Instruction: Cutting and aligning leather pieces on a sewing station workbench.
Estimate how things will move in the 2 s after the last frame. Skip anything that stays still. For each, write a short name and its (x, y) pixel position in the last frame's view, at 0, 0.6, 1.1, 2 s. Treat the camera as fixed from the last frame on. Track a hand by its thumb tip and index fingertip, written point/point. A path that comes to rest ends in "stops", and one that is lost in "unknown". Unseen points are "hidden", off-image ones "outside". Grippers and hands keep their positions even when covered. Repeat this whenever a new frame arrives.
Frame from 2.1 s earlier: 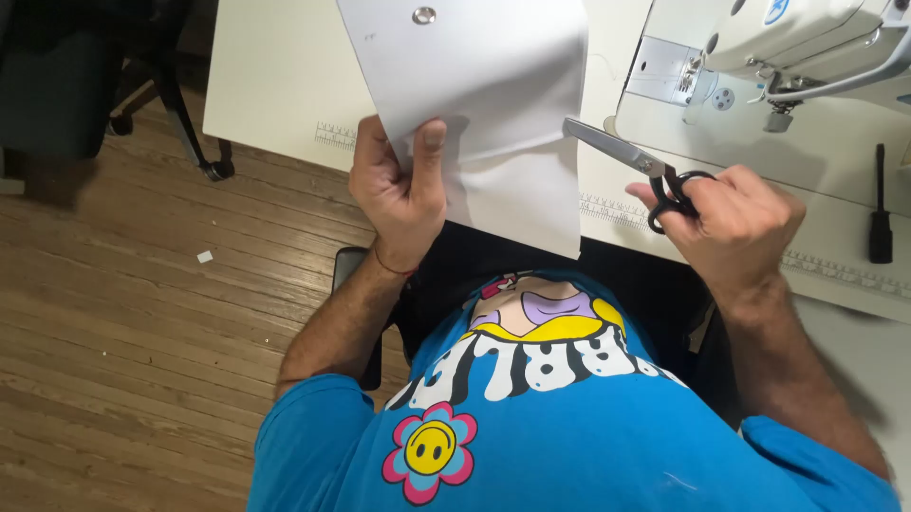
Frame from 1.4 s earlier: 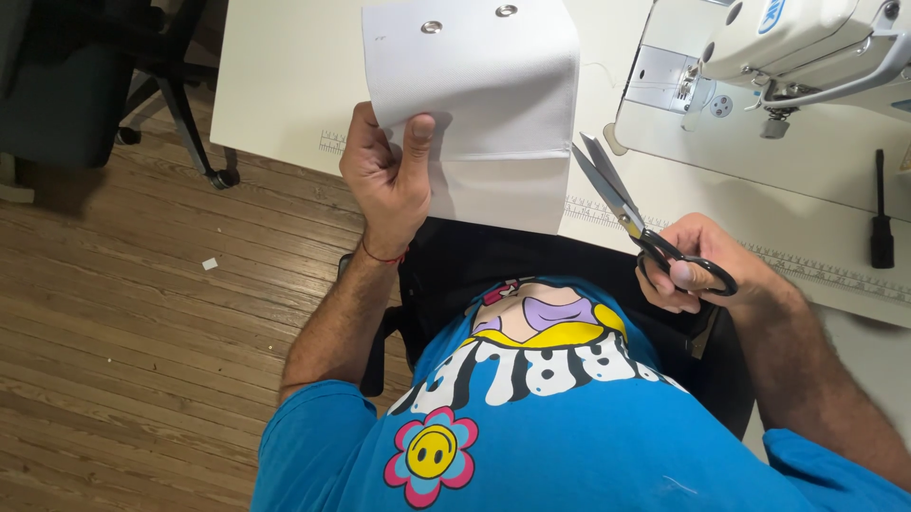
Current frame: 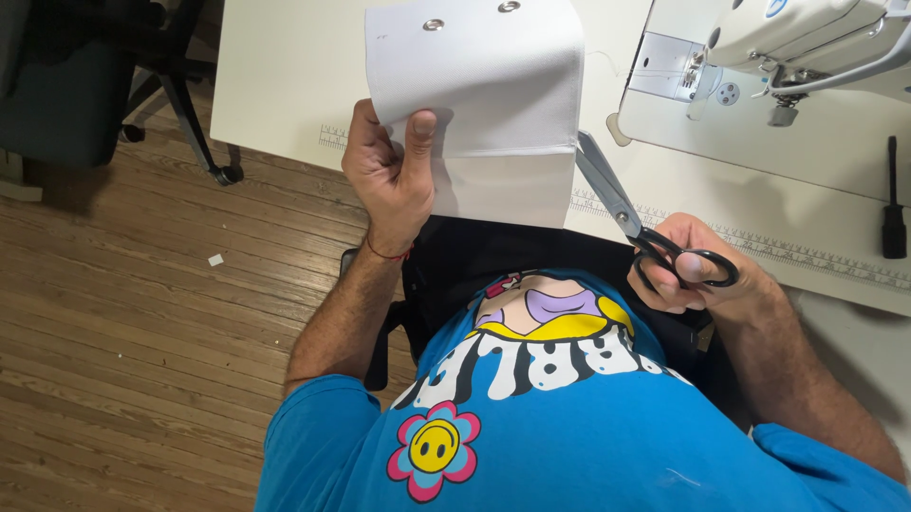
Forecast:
black-handled scissors: (636, 228) (644, 222) (639, 235) (680, 175)
left hand: (424, 118)/(414, 111) (427, 115)/(419, 106) (434, 121)/(424, 113) (417, 81)/(414, 61)
right hand: (685, 268)/(672, 295) (709, 264)/(677, 296) (706, 273)/(681, 303) (663, 231)/(696, 200)

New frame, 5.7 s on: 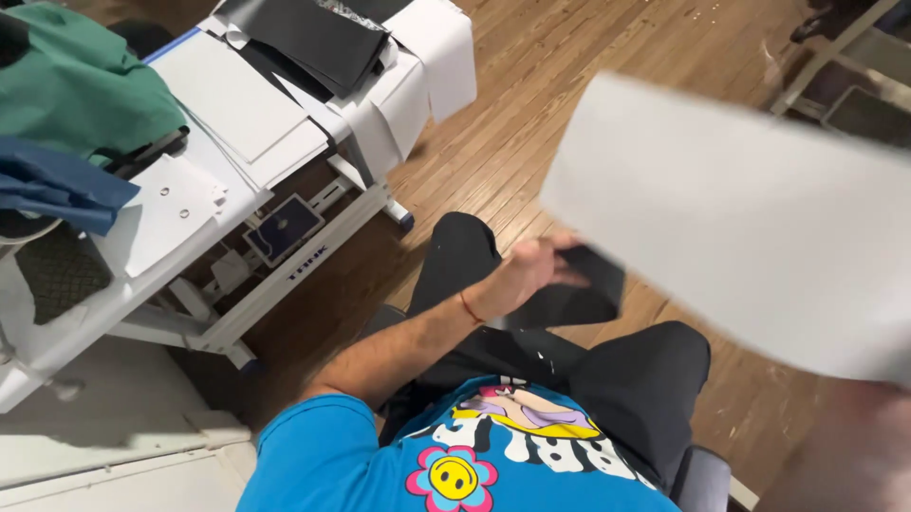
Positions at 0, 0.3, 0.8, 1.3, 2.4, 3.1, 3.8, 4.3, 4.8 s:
plain white leather panel: (740, 228) (631, 250) (636, 320) (609, 254) (578, 256) (627, 279) (844, 430) outside outside
black leather panel: (572, 292) (603, 320) (666, 381) (674, 193) (621, 191) (659, 213) outside outside outside
left hand: (512, 247)/(588, 239) (589, 218)/(587, 225) (624, 300)/(603, 305) (579, 240)/(584, 232) (535, 200)/(541, 177) (583, 218)/(581, 204) (847, 335)/(842, 324) outside outside
right hand: (909, 290)/outside (680, 375)/(712, 344) (698, 321)/(691, 312) (718, 221)/(698, 203) (638, 238)/(639, 215) (725, 254)/(708, 272) outside outside outside

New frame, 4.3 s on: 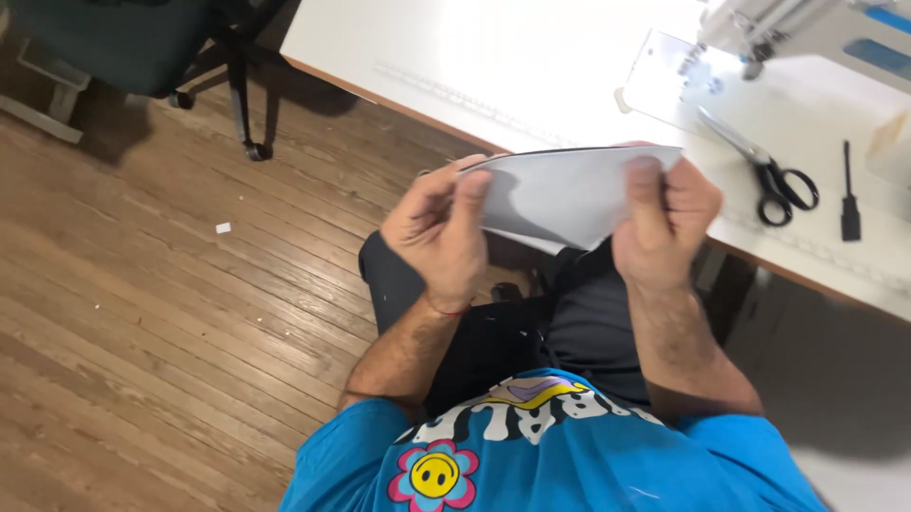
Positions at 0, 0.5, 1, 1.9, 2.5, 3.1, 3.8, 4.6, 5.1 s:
plain white leather panel: (558, 195) (608, 115) (516, 122) (570, 69) (572, 68) (560, 60) (543, 49) (532, 51) (534, 47)
black leather panel: (548, 151) (589, 16) (549, 59) (503, 108) (505, 108) (494, 102) hidden hidden hidden
left hand: (485, 172)/(472, 168) (557, 85)/(549, 75) (543, 85)/(522, 81) (613, 53)/(593, 48) (618, 51)/(593, 40) (615, 4)/(548, 25) (559, 69)/(574, 8) (626, 127)/(650, 74) (626, 126)/(650, 70)
right hand: (650, 157)/(630, 159) (725, 101)/(696, 105) (584, 180)/(577, 180) (640, 138)/(661, 102) (649, 131)/(665, 95) (647, 132)/(665, 96) (646, 133)/(663, 94) (680, 130)/(702, 103) (872, 173)/outside

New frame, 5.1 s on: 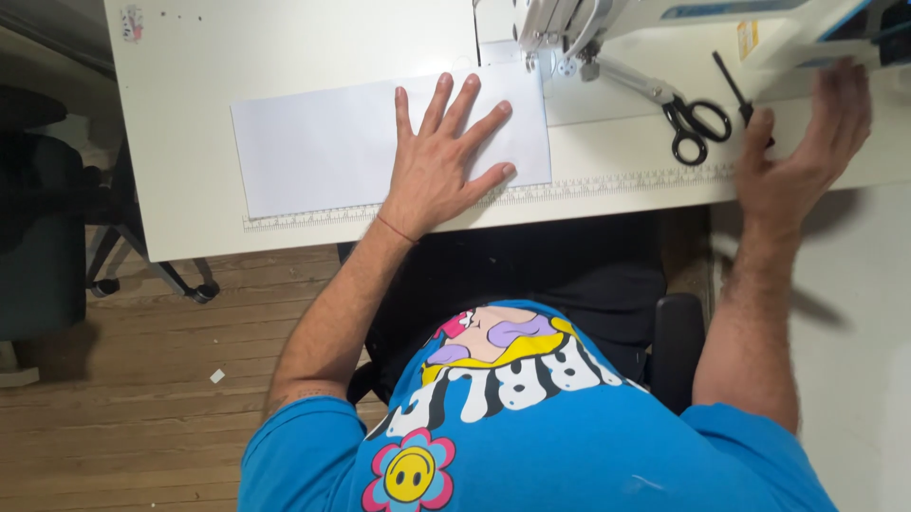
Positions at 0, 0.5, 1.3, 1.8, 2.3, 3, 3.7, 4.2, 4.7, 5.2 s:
plain white leather panel: (387, 142) (388, 134) (388, 135) (387, 128) (385, 117) (385, 104) (385, 111) (384, 106) (384, 95) (383, 87)
left hand: (514, 168)/(508, 100) (511, 160)/(506, 94) (508, 165)/(505, 101) (508, 156)/(504, 93) (508, 143)/(501, 77) (509, 130)/(503, 67) (506, 144)/(504, 83) (507, 130)/(502, 71) (506, 117)/(499, 60) (504, 102)/(498, 46)
right hand: (763, 110)/(819, 72) (778, 108)/(805, 81) (779, 108)/(783, 95) (771, 115)/(794, 93) (770, 116)/(789, 92) (768, 105)/(772, 99) stops

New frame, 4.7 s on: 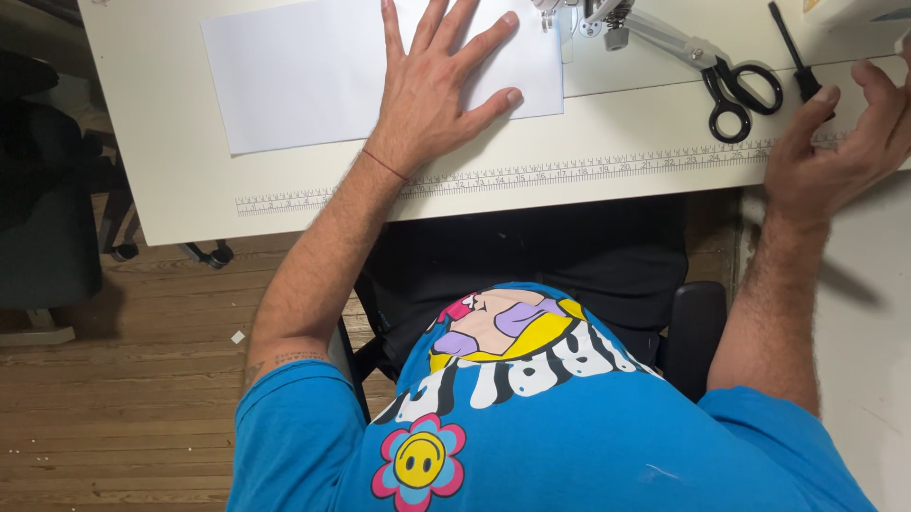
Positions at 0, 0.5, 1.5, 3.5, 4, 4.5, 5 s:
plain white leather panel: (380, 67) (379, 56) (381, 61) hidden hidden (374, 30) (375, 21)
right hand: (839, 86)/(853, 66) (841, 86)/(854, 66) (851, 83)/(837, 75) (848, 89)/(883, 60) (849, 80)/(846, 77) (850, 78)/(848, 80) (852, 84)/(854, 74)

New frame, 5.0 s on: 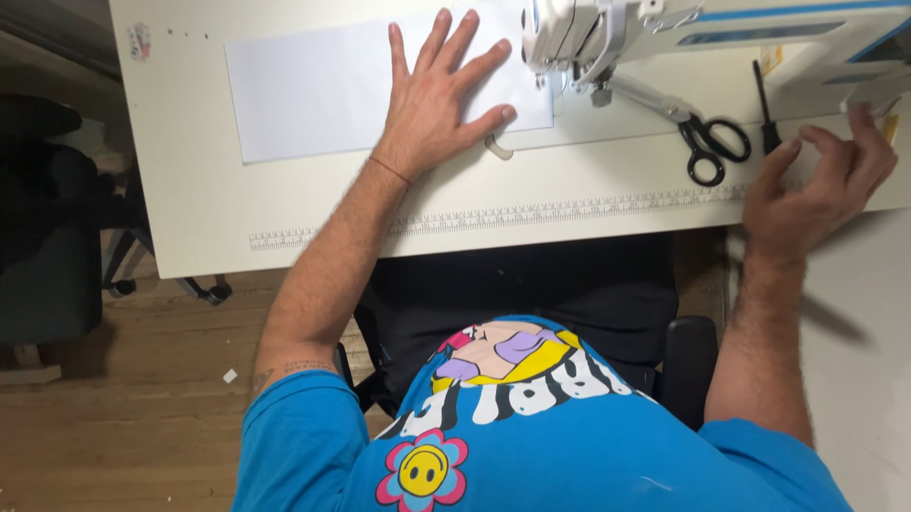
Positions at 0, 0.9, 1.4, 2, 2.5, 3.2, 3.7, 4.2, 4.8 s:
black-handled scissors: (683, 117) (683, 117) (683, 117) (683, 117) (683, 117) (684, 119) (696, 132) (584, 208) (513, 160)
plain white leather panel: (386, 82) (383, 67) (382, 56) (383, 56) (379, 60) (372, 102) (400, 163) (425, 153) (434, 171)
left hand: (513, 110)/(507, 41) (511, 85)/(505, 21) (509, 70)/(499, 10) (511, 66)/(495, 8) (511, 67)/(494, 8) (499, 70)/(458, 12) (469, 107)/(419, 50) (474, 114)/(402, 67) (466, 135)/(384, 101)
right hand: (801, 140)/(804, 132) (799, 144)/(808, 137) (800, 144)/(806, 136) (806, 139)/(791, 155) (806, 146)/(819, 127) (717, 155)/(738, 143) (694, 185)/(715, 180) (591, 258)/(603, 255) (519, 162)/(517, 205)

